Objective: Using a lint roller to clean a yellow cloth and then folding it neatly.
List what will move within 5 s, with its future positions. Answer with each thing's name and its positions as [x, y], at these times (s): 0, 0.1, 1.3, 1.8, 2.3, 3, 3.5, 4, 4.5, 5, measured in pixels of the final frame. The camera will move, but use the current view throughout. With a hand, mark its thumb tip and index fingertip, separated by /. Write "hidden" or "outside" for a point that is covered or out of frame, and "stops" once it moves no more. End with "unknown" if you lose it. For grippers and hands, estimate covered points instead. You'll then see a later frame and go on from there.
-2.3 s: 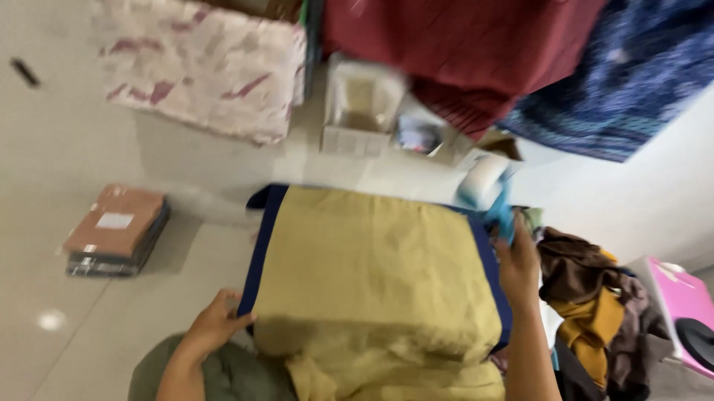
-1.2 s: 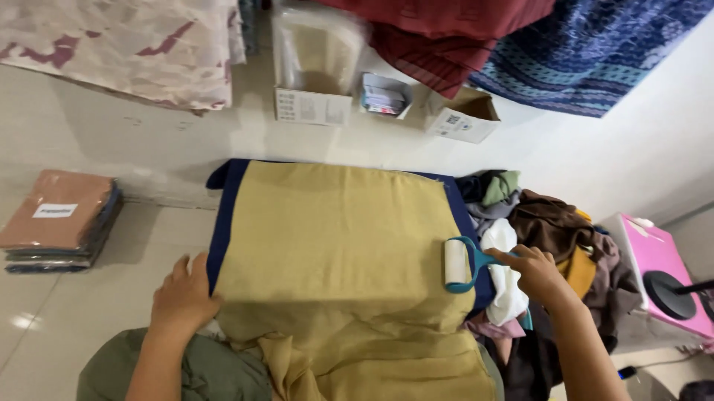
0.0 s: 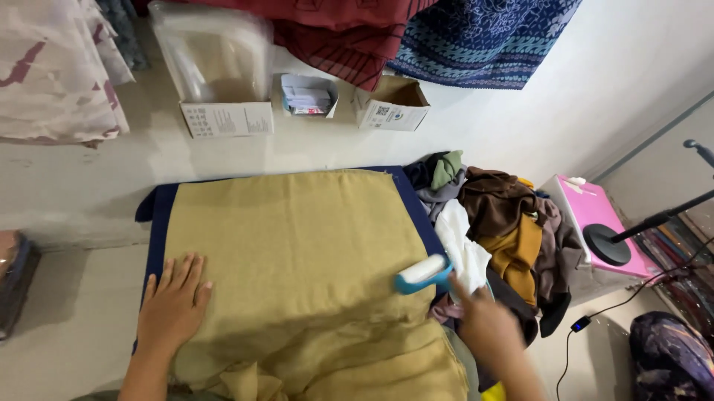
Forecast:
blue lint roller: [431, 278] [409, 273] [403, 215] [382, 236] [336, 197] [387, 269] [428, 95] [415, 103] stops
yellow cloth: [299, 273] [299, 273] [299, 273] [299, 273] [299, 273] [299, 273] [299, 273] [299, 273] [307, 284] [305, 286]
right hand: [459, 313]/[451, 272] [430, 304]/[426, 269] [412, 241]/[416, 219] [398, 265]/[399, 237] [343, 221]/[348, 200] [409, 299]/[408, 271] [450, 114]/[453, 98] [460, 252]/[451, 249] [440, 287]/[448, 285] [441, 291]/[452, 281]

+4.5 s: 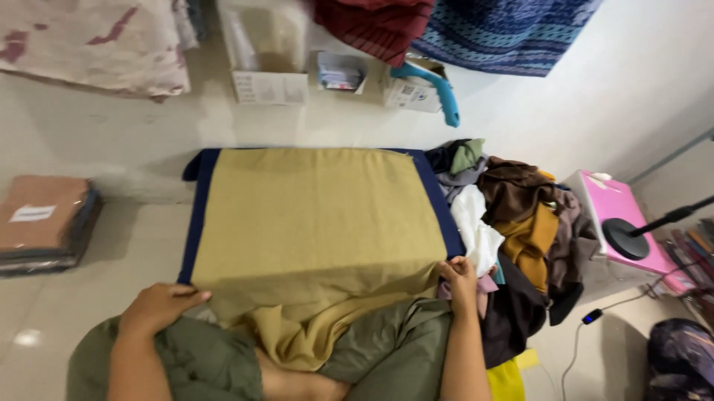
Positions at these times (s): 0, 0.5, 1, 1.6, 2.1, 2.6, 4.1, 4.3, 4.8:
blue lint roller: [431, 80] [431, 80] [431, 80] [431, 80] [431, 80] [447, 73] [325, 266] [292, 198] [305, 222]
yellow cloth: [318, 245] [315, 246] [313, 229] [305, 203] [308, 210] stops
left hand: [206, 298]/[194, 299] [190, 292]/[189, 299] [161, 158]/[162, 166] [202, 155]/[196, 163] [182, 149]/[172, 148] [190, 218]/[187, 213] [202, 242]/[194, 225] [238, 229]/[228, 204] [239, 230]/[228, 205]
right hand: [444, 264]/[452, 263] [444, 266]/[456, 258] [451, 162]/[459, 158] [406, 163]/[406, 160] [451, 135]/[449, 133] [451, 97]/[463, 73] [336, 298]/[332, 276] [299, 231]/[298, 206] [312, 262]/[312, 234]

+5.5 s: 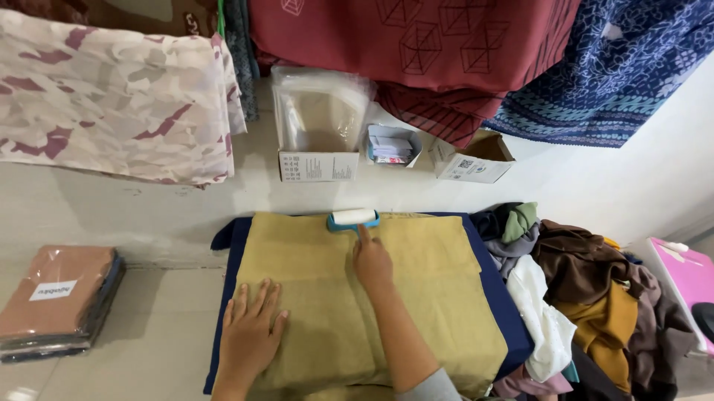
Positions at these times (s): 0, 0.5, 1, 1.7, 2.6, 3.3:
blue lint roller: [356, 224] [419, 359] [401, 225] [464, 329] [489, 346] [463, 217]
right hand: [359, 249]/[362, 228] outside/[434, 372] [403, 250]/[406, 230] [472, 375]/[474, 343] [497, 395]/[500, 360] [471, 235]/[473, 220]

